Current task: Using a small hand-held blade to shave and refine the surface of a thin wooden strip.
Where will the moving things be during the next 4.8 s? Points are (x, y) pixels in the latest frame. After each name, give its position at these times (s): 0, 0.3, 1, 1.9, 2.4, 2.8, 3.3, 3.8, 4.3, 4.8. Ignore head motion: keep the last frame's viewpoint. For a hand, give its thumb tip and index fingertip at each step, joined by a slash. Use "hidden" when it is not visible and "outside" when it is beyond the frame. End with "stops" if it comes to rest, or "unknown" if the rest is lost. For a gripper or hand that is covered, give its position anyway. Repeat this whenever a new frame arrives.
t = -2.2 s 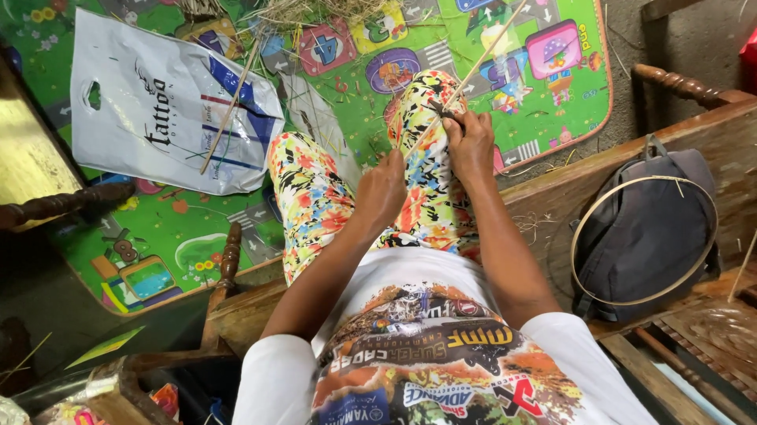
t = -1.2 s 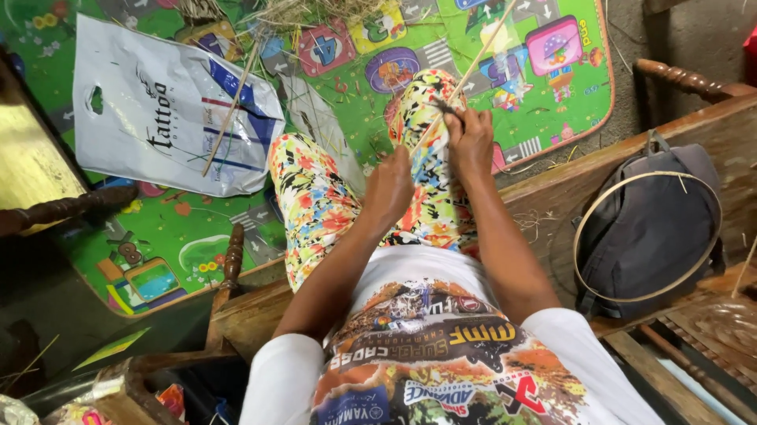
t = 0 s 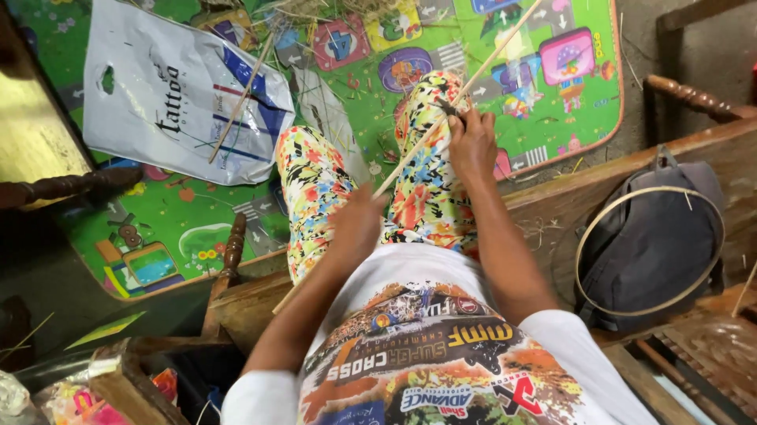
long thin wooden strip: (412, 155) (454, 95) (398, 168) (443, 100) (403, 155) (363, 206) (406, 146) (406, 142) (358, 208) (322, 252)
left hand: (386, 196)/(377, 192) (426, 133)/(427, 127) (386, 189)/(387, 192) (423, 127)/(423, 124) (395, 171)/(396, 174) (354, 219)/(354, 228) (397, 168)/(400, 164) (404, 154)/(404, 158) (354, 214)/(356, 223) (293, 291)/(297, 298)
right hand: (449, 120)/(460, 122) (445, 118)/(456, 123) (450, 116)/(460, 119) (435, 120)/(447, 123) (448, 117)/(458, 120) (451, 116)/(461, 120) (440, 121)/(449, 124) (443, 117)/(452, 118) (447, 117)/(455, 116) (461, 109)/(463, 118)

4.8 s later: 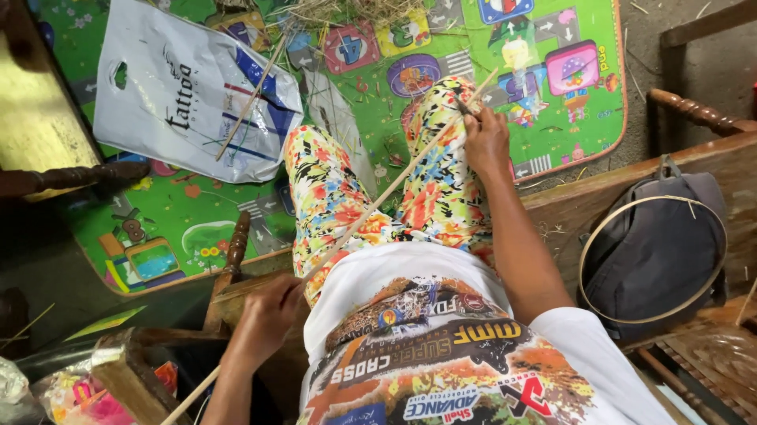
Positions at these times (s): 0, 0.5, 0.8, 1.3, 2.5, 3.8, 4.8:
long thin wooden strip: (331, 251) (293, 249) (265, 197) (279, 197) (414, 153) (427, 128) (464, 93)
small dark knife: (465, 110) (497, 105) (546, 72) (511, 84) (462, 116) (450, 115) (450, 115)
left hand: (302, 289)/(305, 296) (199, 354)/(207, 341) (186, 311)/(198, 312) (230, 267)/(240, 271) (408, 164)/(405, 171) (338, 214)/(345, 214) (430, 144)/(428, 141)
right hand: (472, 116)/(473, 125) (500, 93)/(494, 108) (549, 46)/(533, 57) (509, 75)/(495, 66) (455, 124)/(470, 117) (449, 125)/(456, 116) (448, 121)/(453, 117)

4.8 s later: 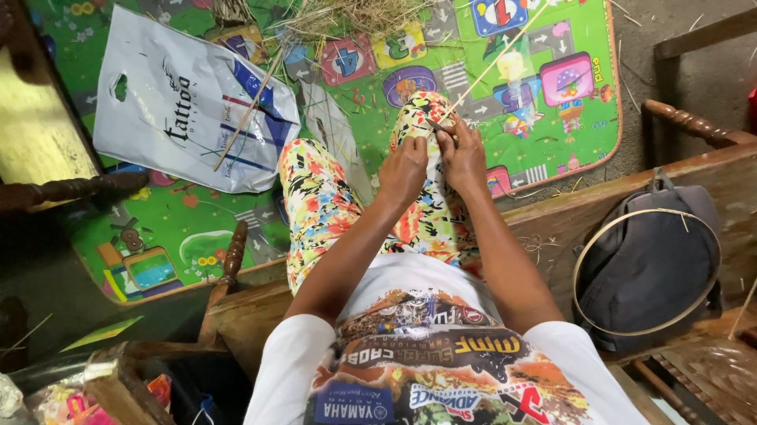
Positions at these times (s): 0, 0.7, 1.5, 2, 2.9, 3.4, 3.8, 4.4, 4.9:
long thin wooden strip: (455, 106) (426, 132) (404, 153) (442, 107) (395, 165) (382, 176) (376, 182) (396, 162) (371, 192)
left hand: (422, 155)/(421, 153) (366, 208)/(376, 201) (361, 221)/(354, 201) (422, 140)/(423, 136) (378, 195)/(386, 190) (356, 213)/(354, 201) (429, 137)/(425, 136) (389, 184)/(393, 176) (428, 141)/(420, 141)

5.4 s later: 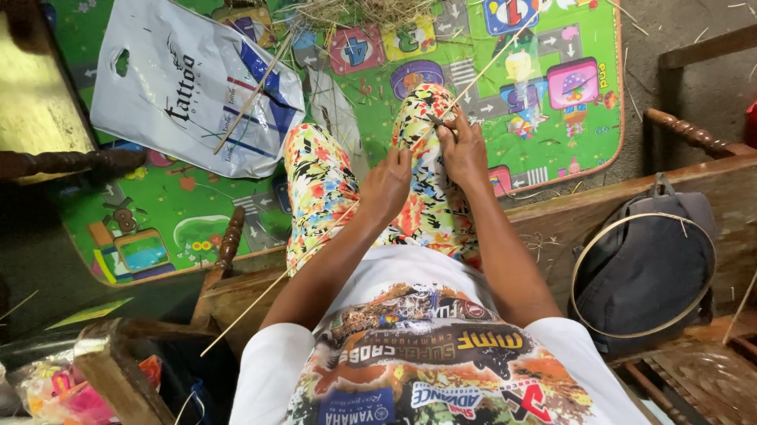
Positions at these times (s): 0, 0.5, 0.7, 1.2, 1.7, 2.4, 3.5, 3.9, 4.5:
long thin wooden strip: (355, 205) (364, 201) (357, 206) (371, 191) (354, 211) (376, 181) (338, 214) (322, 230) (281, 275)
left hand: (402, 173)/(405, 166) (352, 224)/(359, 215) (347, 227)/(350, 218) (421, 149)/(421, 141) (425, 146)/(426, 141) (364, 202)/(373, 193) (423, 142)/(427, 137) (379, 185)/(388, 174) (325, 240)/(333, 230)

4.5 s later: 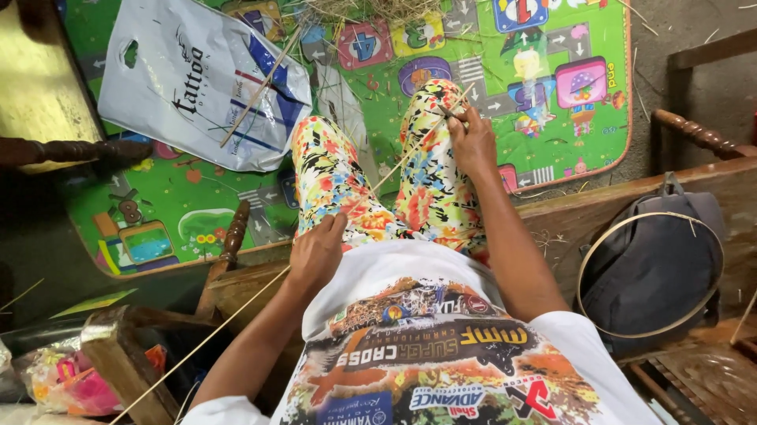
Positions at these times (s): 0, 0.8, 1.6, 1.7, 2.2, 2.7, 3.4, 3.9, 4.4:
long thin wooden strip: (289, 268) (247, 293) (342, 217) (337, 223) (318, 244) (295, 277) (267, 313) (258, 259) (450, 104)
small dark knife: (453, 116) (512, 112) (457, 121) (456, 120) (460, 120) (461, 121) (466, 116) (535, 124) (527, 194)
left hand: (333, 234)/(341, 224) (298, 243)/(303, 235) (434, 138)/(441, 133) (428, 144)/(435, 141) (397, 172)/(401, 174) (366, 211)/(367, 211) (325, 263)/(326, 255) (347, 217)/(352, 213) (428, 132)/(436, 110)
right hand: (450, 121)/(455, 120) (507, 82)/(506, 86) (454, 129)/(464, 128) (454, 129)/(465, 127) (458, 128)/(467, 126) (459, 128)/(468, 127) (464, 121)/(473, 122) (525, 114)/(515, 117) (499, 211)/(502, 218)

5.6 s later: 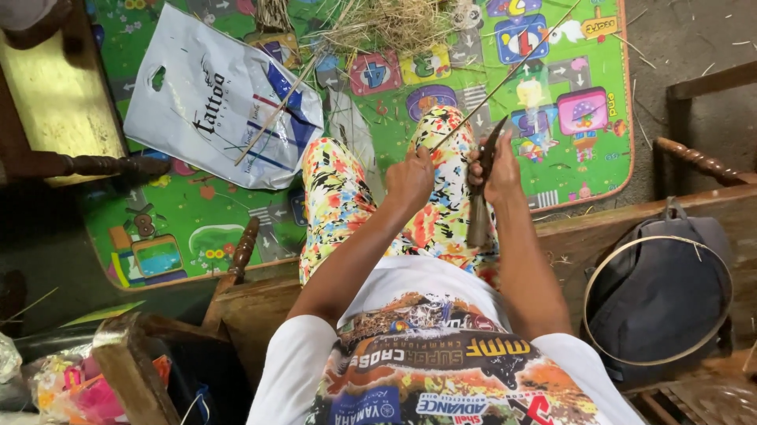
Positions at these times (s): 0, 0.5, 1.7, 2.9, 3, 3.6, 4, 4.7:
long thin wooden strip: (455, 130) (454, 127) (464, 126) (430, 166) (421, 176) (469, 111) (459, 133) (452, 142)
small dark knife: (487, 159) (484, 162) (460, 145) (459, 141) (458, 140) (456, 146) (460, 148) (455, 141)
left hand: (423, 168)/(425, 164) (435, 156)/(431, 161) (452, 149)/(446, 154) (381, 227)/(388, 222) (368, 244)/(374, 239) (435, 166)/(436, 161) (458, 154)/(447, 151) (431, 176)/(432, 170)
right hand: (510, 130)/(483, 141) (483, 130)/(486, 130) (454, 148)/(462, 149) stops

